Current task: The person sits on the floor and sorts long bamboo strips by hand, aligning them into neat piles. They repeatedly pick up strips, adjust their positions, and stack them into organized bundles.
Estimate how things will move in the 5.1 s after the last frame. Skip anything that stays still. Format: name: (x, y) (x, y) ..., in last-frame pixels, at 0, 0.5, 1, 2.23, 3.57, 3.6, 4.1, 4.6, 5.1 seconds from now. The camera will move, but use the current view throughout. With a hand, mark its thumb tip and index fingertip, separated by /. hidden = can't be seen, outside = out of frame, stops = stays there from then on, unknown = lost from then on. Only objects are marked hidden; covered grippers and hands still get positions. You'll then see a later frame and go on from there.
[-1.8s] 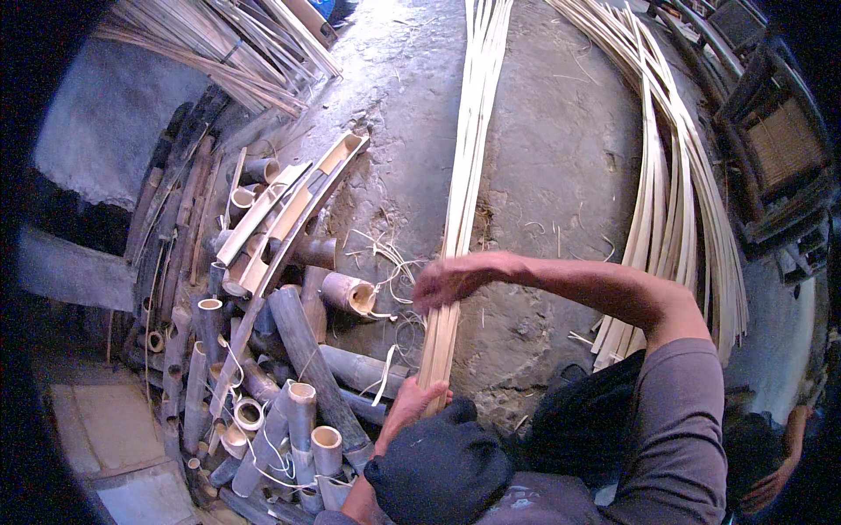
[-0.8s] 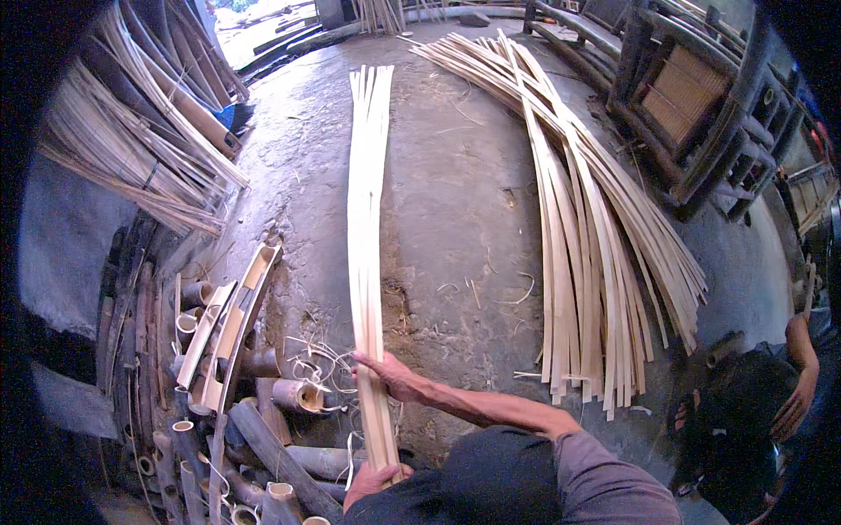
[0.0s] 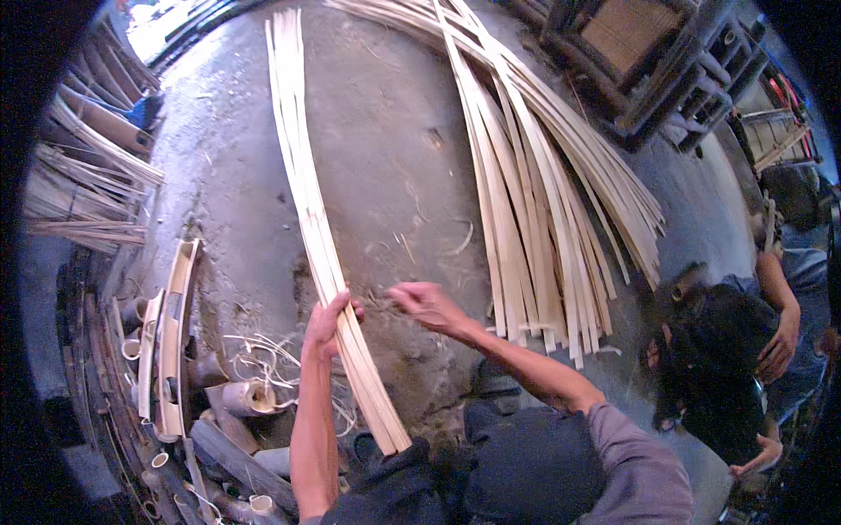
bundle of long bamboo strips: (313, 223) (345, 240) (328, 217) (393, 170) stops
long pale bamboo strip: hidden hidden hidden hidden hidden hidden (428, 162) (381, 172) (332, 206)
left hand: (346, 290)/(349, 290) (362, 302)/(365, 304) (371, 300)/(376, 303) (382, 310)/(377, 302) (378, 334)/(386, 330) (371, 340)/(380, 337) (377, 369)/(386, 369) (380, 330)/(386, 330) (394, 356)/(394, 349)
right hand: (393, 290)/(391, 293) (511, 324)/(523, 318) (446, 352)/(447, 343) (497, 298)/(504, 278) (453, 318)/(455, 294) (463, 306)/(471, 281) (481, 300)/(485, 281) (431, 313)/(436, 282) (404, 354)/(400, 329)

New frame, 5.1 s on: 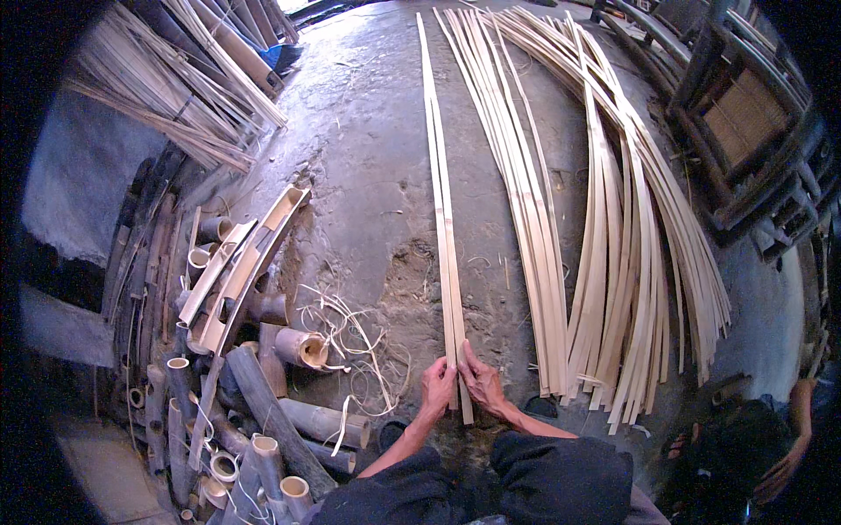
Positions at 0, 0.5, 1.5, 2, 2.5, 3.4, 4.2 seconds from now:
long pale bamboo strip: (439, 210) (443, 210) (417, 208) (395, 204) stops
long pale bamboo strip: hidden hidden (522, 206) (510, 206) (459, 208) (458, 222) (448, 208)
left hand: (453, 364)/(455, 358) (460, 368)/(459, 359) (424, 357)/(430, 357) (418, 357)/(394, 334) (460, 364)/(445, 336) (463, 373)/(448, 345) (457, 361)/(444, 332)
right hand: (462, 366)/(468, 342) (465, 349)/(471, 325) (539, 331)/(539, 315) (523, 340)/(539, 317) (471, 345)/(481, 324) (466, 364)/(472, 339) (536, 330)/(550, 308)

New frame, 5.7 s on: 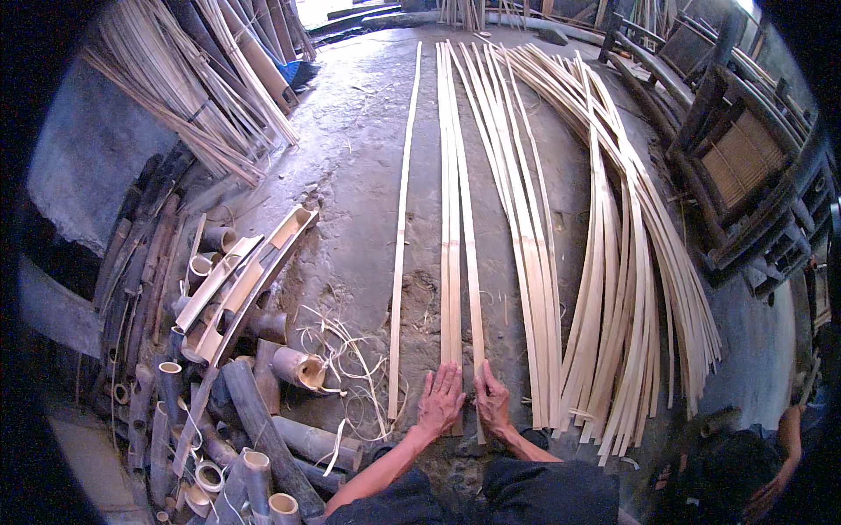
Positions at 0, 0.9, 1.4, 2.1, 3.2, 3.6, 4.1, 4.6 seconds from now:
long pale bamboo strip: (469, 239) (467, 239) (428, 234) (413, 238) stops
long pale bamboo strip: hidden hidden hidden hidden (470, 241) (467, 242) (467, 241) (451, 240)
left hand: (463, 395)/(458, 369) (448, 383)/(434, 359) (399, 366)/(387, 345) (404, 375)/(398, 364) (463, 386)/(458, 360) (464, 388)/(460, 361) (463, 386)/(459, 361) (448, 345)/(439, 332)
right hand: (477, 378)/(486, 360) (470, 380)/(483, 358) (433, 359)/(444, 336) (452, 367)/(454, 347) (479, 375)/(486, 356) (470, 372)/(477, 353) (472, 376)/(483, 357) (455, 373)/(463, 354)

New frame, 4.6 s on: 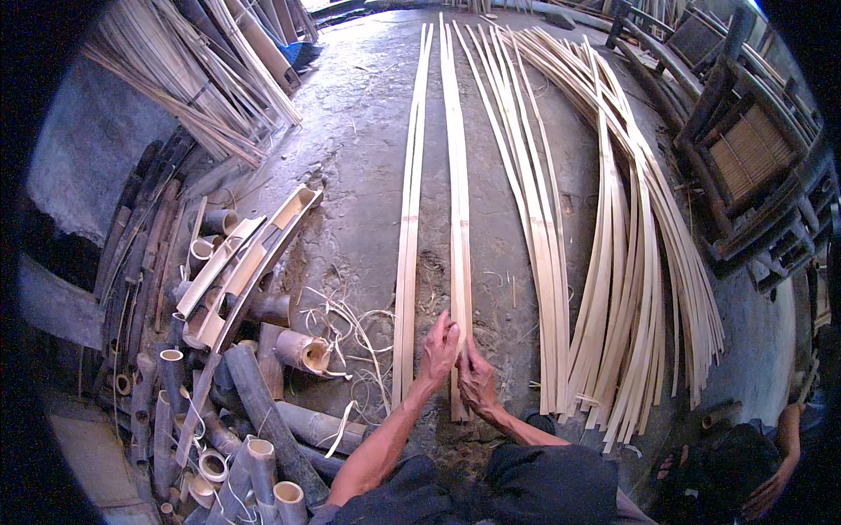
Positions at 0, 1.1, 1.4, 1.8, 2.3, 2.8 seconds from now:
long pale bamboo strip: hidden hidden hidden (530, 225) (481, 222) (476, 222)
left hand: (456, 328)/(446, 314) (453, 341)/(434, 315) (456, 349)/(438, 321) (477, 371)/(469, 341) (476, 370)/(470, 341) unknown
right hand: (462, 357)/(470, 337) (467, 366)/(468, 344) (542, 348)/(555, 328) (535, 346)/(548, 327) (488, 348)/(496, 331) (482, 352)/(491, 335)

